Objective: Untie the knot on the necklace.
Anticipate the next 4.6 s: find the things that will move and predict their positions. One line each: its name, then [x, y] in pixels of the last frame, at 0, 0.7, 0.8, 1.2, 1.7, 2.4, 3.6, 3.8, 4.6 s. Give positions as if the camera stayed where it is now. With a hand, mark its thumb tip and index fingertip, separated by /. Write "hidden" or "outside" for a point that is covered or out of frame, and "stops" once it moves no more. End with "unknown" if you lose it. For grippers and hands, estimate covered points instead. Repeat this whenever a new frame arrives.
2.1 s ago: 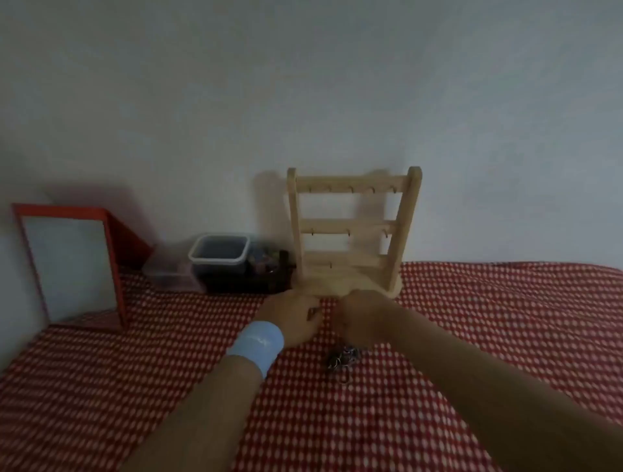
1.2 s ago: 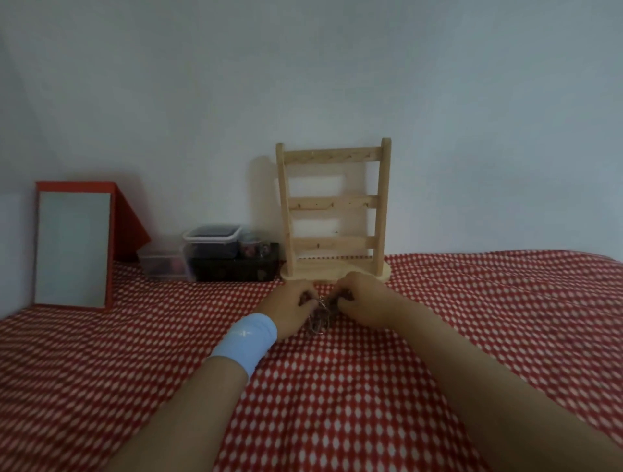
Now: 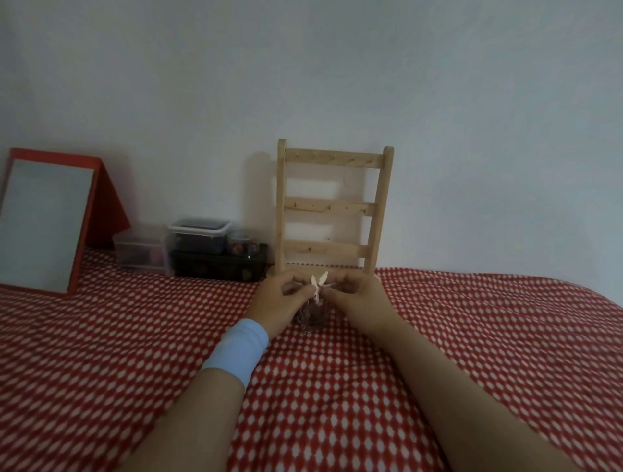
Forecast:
tangled silver necklaces with leaf pendant: [315, 300] [319, 305] [314, 307] [311, 306] [311, 309] [313, 306] [296, 281] [303, 269] [300, 273]
left hand: [315, 287]/[317, 285] [314, 285]/[308, 301] [313, 284]/[311, 297] [313, 280]/[311, 284] [314, 286]/[315, 291] [308, 278]/[315, 281] [304, 245]/[305, 256] [305, 235]/[310, 240] [269, 271]/[274, 273]
right hand: [324, 292]/[320, 286] [317, 297]/[319, 283] [313, 298]/[317, 287] [328, 270]/[325, 278] [324, 272]/[317, 283] [334, 272]/[317, 281] [319, 259]/[320, 266] [323, 249]/[308, 259] [311, 234]/[313, 240]

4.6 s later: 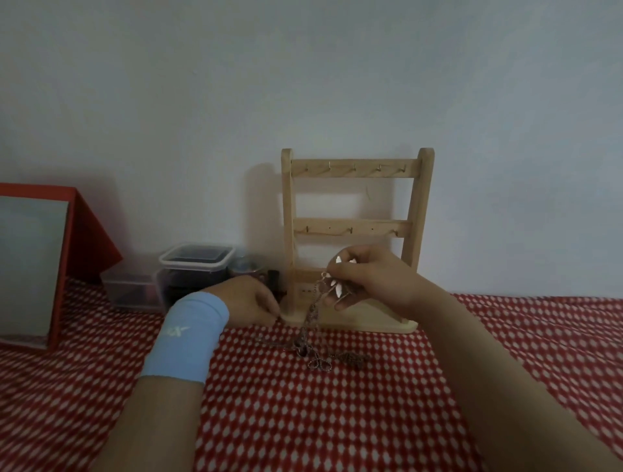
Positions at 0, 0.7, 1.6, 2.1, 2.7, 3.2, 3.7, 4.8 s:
tangled silver necklaces with leaf pendant: [317, 323] [311, 334] [292, 347] [291, 344] [293, 339] [299, 340] [306, 338] [324, 339]
left hand: [279, 316]/[286, 316] [303, 309]/[312, 311] [332, 324]/[329, 311] [304, 303]/[308, 307] [321, 302]/[322, 294] [310, 290]/[312, 301] [328, 301]/[335, 294] [331, 293]/[334, 281]
right hand: [329, 271]/[332, 278] [345, 318]/[338, 321] [335, 306]/[335, 314] [330, 313]/[326, 315] [330, 296]/[323, 289] [333, 299]/[325, 296] [334, 297]/[327, 287] [326, 277]/[322, 290]

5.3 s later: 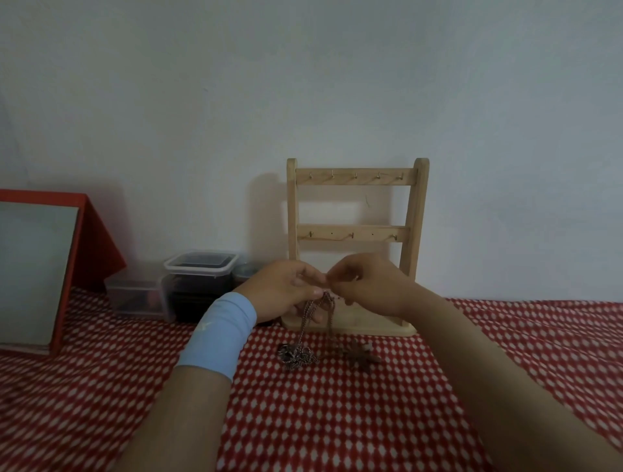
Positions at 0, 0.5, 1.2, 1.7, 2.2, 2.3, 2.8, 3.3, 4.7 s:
tangled silver necklaces with leaf pendant: [321, 343] [325, 343] [326, 341] [323, 344] [335, 349] [339, 346] [337, 346] [336, 348] [313, 347]
left hand: [324, 290]/[328, 284] [325, 286]/[327, 285] [325, 289]/[330, 282] [305, 298]/[309, 303] [334, 312]/[320, 327] [319, 279]/[314, 291] [313, 269]/[316, 275] [335, 302]/[337, 306] [297, 272]/[288, 292]
right hand: [332, 285]/[327, 283] [327, 288]/[331, 295] [329, 274]/[327, 287] [341, 256]/[333, 289] [328, 265]/[346, 276] [332, 281]/[349, 281] [349, 331]/[348, 327] [337, 283]/[333, 292] [327, 277]/[325, 288]

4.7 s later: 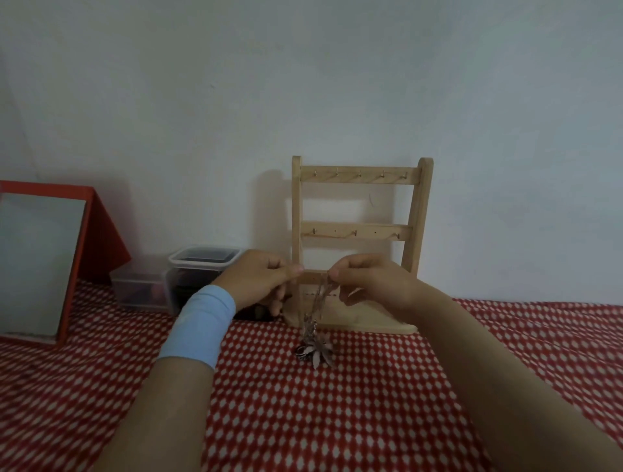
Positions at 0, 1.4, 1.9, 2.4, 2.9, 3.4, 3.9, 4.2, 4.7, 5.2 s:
tangled silver necklaces with leaf pendant: [314, 342] [313, 342] [314, 342] [312, 343] [314, 344] [315, 345] [324, 352] stops
thin plain chain necklace: hidden hidden hidden hidden hidden hidden [317, 277] [308, 277] [283, 308] [267, 347]
left hand: [300, 268]/[290, 288] [322, 261]/[334, 264] [321, 261]/[331, 269] [319, 259]/[327, 270] [321, 256]/[327, 263] [313, 260]/[319, 276] [304, 246]/[301, 266] [301, 263]/[300, 270] [261, 320]/[246, 323] [257, 331]/[257, 318]
right hand: [330, 274]/[327, 284] [331, 252]/[332, 264] [334, 258]/[342, 271] [326, 261]/[324, 267] [329, 267]/[324, 264] [330, 286]/[334, 290] [331, 272]/[336, 278] [330, 272]/[329, 284] [319, 316]/[317, 305] [315, 328]/[313, 329]

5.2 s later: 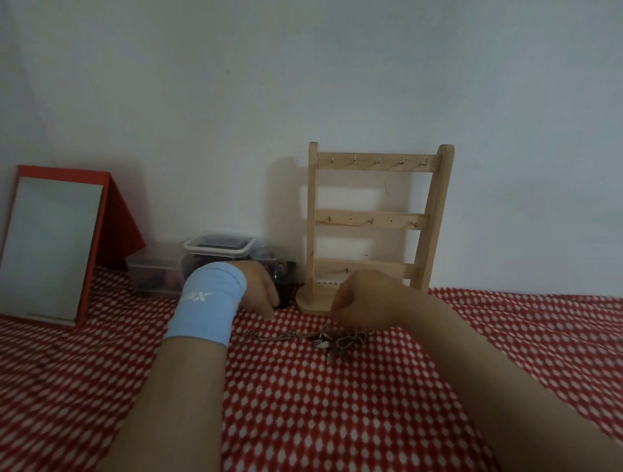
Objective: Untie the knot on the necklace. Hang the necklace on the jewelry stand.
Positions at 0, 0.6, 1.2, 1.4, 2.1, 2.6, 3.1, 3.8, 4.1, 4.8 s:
tangled silver necklaces with leaf pendant: [339, 343] [400, 350] stops
thin plain chain necklace: [282, 333] [329, 325] [310, 302] [264, 306] [299, 307] [331, 290] [358, 258] [345, 215] [349, 231] [349, 235]
left hand: [272, 317]/[271, 305] [320, 309]/[319, 318] [292, 262]/[293, 275] [293, 261]/[293, 277] [326, 275]/[332, 280] [335, 269]/[333, 293] [331, 247]/[328, 265] [309, 218]/[301, 245] [316, 247]/[317, 270] [371, 317]/[372, 312]
right hand: [330, 315]/[327, 316] [352, 334]/[350, 323] [349, 291]/[341, 299] [352, 293]/[343, 296] [350, 266]/[332, 277] [338, 300]/[334, 306] [348, 246]/[348, 262] [382, 202]/[389, 217] [375, 239]/[378, 260] [385, 314]/[383, 310]

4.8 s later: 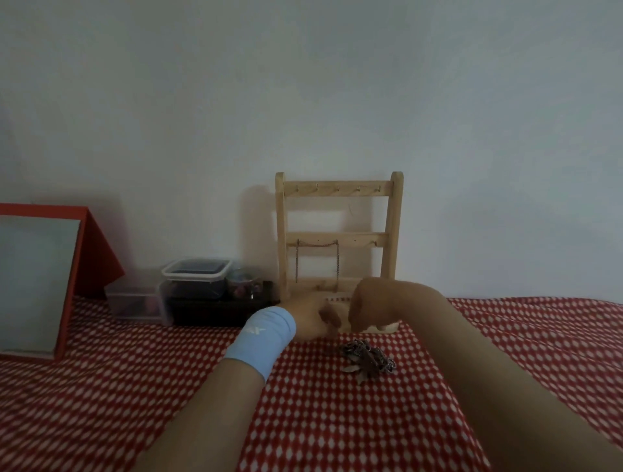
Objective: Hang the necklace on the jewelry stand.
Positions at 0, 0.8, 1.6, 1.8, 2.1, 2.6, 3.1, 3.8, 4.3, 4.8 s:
tangled silver necklaces with leaf pendant: [366, 360] [366, 360] [354, 346] [350, 349] [344, 353] [330, 359] [324, 355] [322, 342] [319, 333] [319, 331]
left hand: [339, 330]/[341, 326] [319, 281]/[322, 289] [312, 289]/[307, 305] [320, 333]/[316, 337] [298, 325]/[296, 333] [302, 337]/[307, 320] [310, 331]/[304, 339] [307, 304]/[312, 299] [307, 309]/[311, 292] [310, 297]/[316, 295]
right hand: [352, 326]/[352, 323] [328, 304]/[327, 314] [323, 323]/[316, 331] [328, 339]/[315, 335] [332, 344]/[324, 340] [313, 321]/[312, 330] [326, 293]/[329, 308] [308, 312]/[310, 320] [306, 306]/[305, 308] [312, 321]/[315, 314]

